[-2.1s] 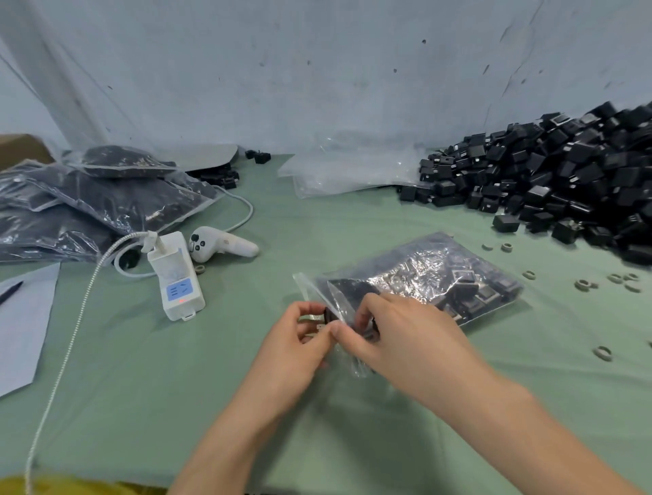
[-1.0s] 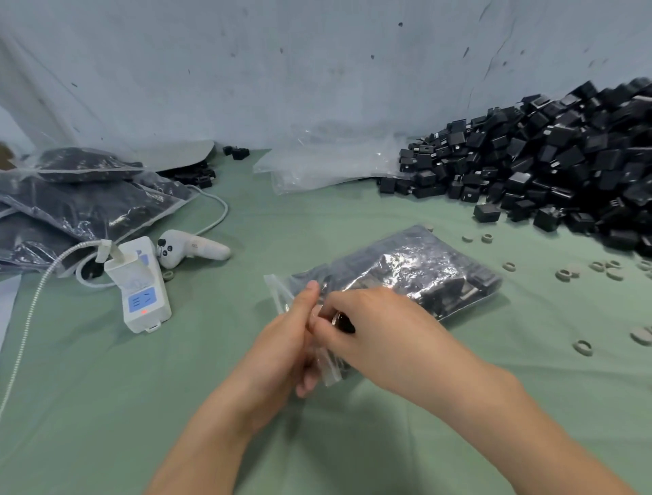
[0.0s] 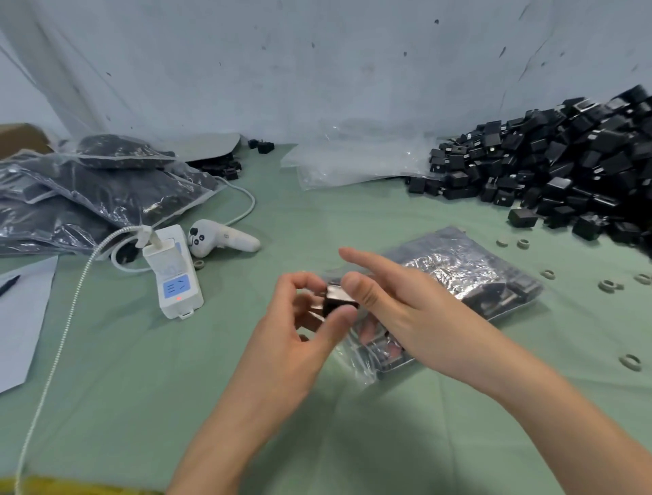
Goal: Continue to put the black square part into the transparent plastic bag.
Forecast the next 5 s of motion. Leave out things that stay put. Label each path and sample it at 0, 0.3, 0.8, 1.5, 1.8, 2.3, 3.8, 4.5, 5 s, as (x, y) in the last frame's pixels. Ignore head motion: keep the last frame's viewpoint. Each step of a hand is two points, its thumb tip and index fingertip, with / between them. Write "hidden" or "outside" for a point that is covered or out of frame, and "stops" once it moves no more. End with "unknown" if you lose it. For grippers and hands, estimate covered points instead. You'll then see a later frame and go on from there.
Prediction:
black square part: (338, 303) (296, 324) hidden hidden hidden hidden hidden hidden hidden
left hand: (355, 303)/(329, 288) (296, 309)/(288, 327) (343, 322)/(356, 337) (341, 357)/(371, 338) (330, 348)/(357, 335) (411, 314)/(412, 287) (289, 279)/(302, 281) (303, 265)/(305, 286) (301, 266)/(303, 286)
right hand: (345, 279)/(328, 253) (330, 326)/(369, 315) (345, 312)/(363, 316) (351, 310)/(363, 320) (358, 297)/(362, 314) (360, 232)/(338, 249) (346, 294)/(346, 292) (343, 298)/(334, 304) (342, 281)/(334, 282)

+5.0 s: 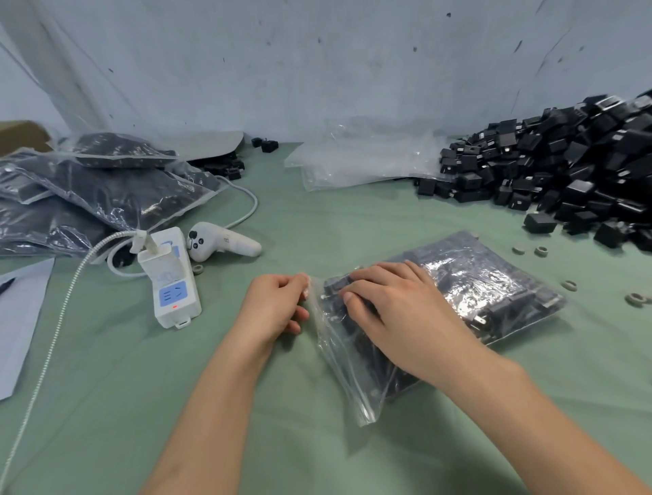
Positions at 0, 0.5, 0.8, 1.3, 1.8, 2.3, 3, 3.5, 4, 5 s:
left hand: (304, 273)/(307, 295) (307, 275)/(309, 301) (311, 284)/(307, 316) (310, 282)/(310, 310) (316, 294)/(310, 323) (322, 304)/(312, 333) (313, 298)/(313, 325) (318, 303)/(319, 333) (323, 310)/(320, 337) (316, 308)/(317, 327)
right hand: (348, 292)/(339, 293) (350, 293)/(341, 293) (351, 294)/(340, 292) (351, 294)/(340, 292) (352, 295)/(341, 293) (352, 295)/(341, 294) (352, 415)/(369, 379) (370, 407)/(370, 410) (374, 406)/(374, 417) (373, 397)/(380, 407)

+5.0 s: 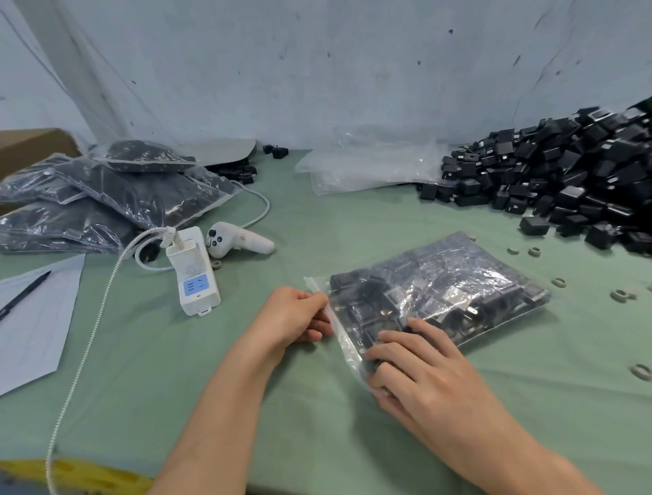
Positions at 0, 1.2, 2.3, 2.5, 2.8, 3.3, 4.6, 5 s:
clear zip bag filled with black parts: (432, 294) (433, 305) stops
left hand: (325, 299)/(326, 316) (376, 376)/(376, 405) (379, 376)/(377, 405) (378, 377)/(376, 402) (378, 378)/(380, 399) (376, 381)/(375, 410) (381, 372)/(382, 399) (380, 375)/(384, 403)
right hand: (375, 374)/(382, 383) (390, 400)/(388, 402) (388, 393)/(393, 397) (388, 390)/(394, 398) (388, 391)/(395, 395) (389, 384)/(397, 394) stops

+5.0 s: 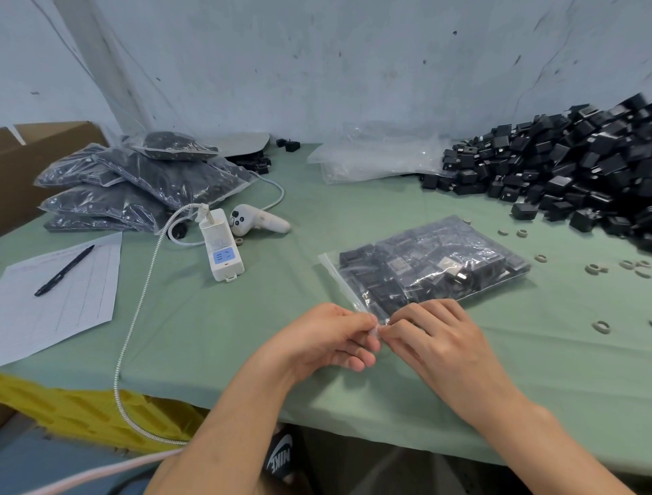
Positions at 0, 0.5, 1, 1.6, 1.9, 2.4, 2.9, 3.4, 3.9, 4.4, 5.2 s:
left hand: (380, 321)/(383, 341) (378, 324)/(383, 341) (380, 321)/(382, 343) (380, 320)/(380, 343) (378, 324)/(374, 336) (361, 310)/(359, 320) (359, 307)/(354, 325) (353, 300)/(348, 314) (353, 285)/(344, 305) (353, 285)/(344, 304) (354, 285)/(348, 299)
right hand: (387, 324)/(396, 334) (386, 326)/(394, 335) (387, 324)/(393, 334) (386, 326)/(397, 336) (385, 323)/(393, 335) (375, 326)/(378, 331) (365, 316)/(376, 325) (364, 318)/(372, 326) (363, 321)/(364, 305) (360, 301)/(362, 307) (361, 302)/(363, 307)

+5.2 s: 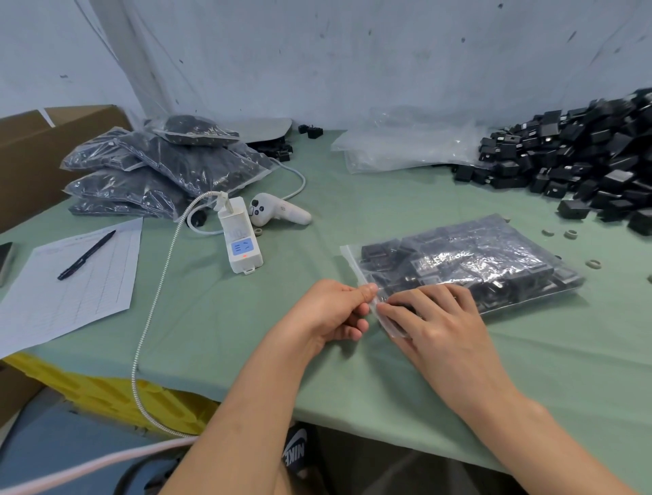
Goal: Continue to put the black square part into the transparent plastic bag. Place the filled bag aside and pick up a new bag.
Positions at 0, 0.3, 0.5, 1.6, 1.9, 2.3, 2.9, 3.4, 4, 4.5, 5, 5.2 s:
clear zip bag filled with black parts: (459, 268) (459, 268) (460, 268) (461, 268) (462, 267) (460, 269) (470, 266) outside (225, 143) (256, 156) stops
empty clear zip bag: hidden hidden hidden hidden hidden hidden hidden hidden hidden (409, 139) (415, 179) (424, 218)
left hand: (380, 285)/(373, 301) (380, 285)/(373, 301) (380, 284)/(371, 301) (375, 292)/(373, 303) (367, 276)/(367, 291) (352, 256)/(355, 265) (381, 231)/(397, 239) outside (200, 130)/(195, 138) (416, 158)/(420, 133) (405, 206)/(420, 201) (358, 250)/(384, 239)
right hand: (389, 306)/(390, 311) (389, 306)/(392, 311) (390, 306)/(391, 311) (386, 301)/(390, 312) (388, 308)/(393, 318) (386, 310)/(394, 322) (411, 306)/(408, 276) (320, 28)/(333, 20) (387, 184)/(386, 178) (450, 183)/(444, 177) (478, 180)/(451, 177) (488, 218)/(506, 205)

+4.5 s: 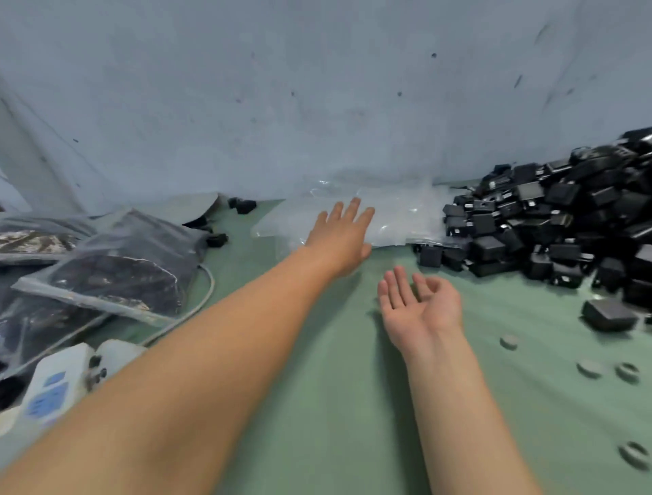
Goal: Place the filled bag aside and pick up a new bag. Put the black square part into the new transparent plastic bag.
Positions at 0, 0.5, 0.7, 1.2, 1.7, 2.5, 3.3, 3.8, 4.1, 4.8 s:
empty clear zip bag: (351, 216) (362, 289) (383, 377) outside outside outside outside outside outside outside
handful of black square parts: hidden hidden hidden hidden hidden (508, 252) (502, 260) (384, 378) outside outside
left hand: (365, 241)/(366, 207) (350, 342)/(374, 332) (266, 463)/(312, 437) outside (478, 365)/(508, 337) (567, 275)/(520, 231) (546, 273)/(509, 263) (381, 315)/(411, 335) (302, 481)/(363, 468) (303, 456)/(377, 456)
right hand: (417, 279)/(407, 268) (459, 281)/(417, 272) (498, 381)/(522, 343) unknown

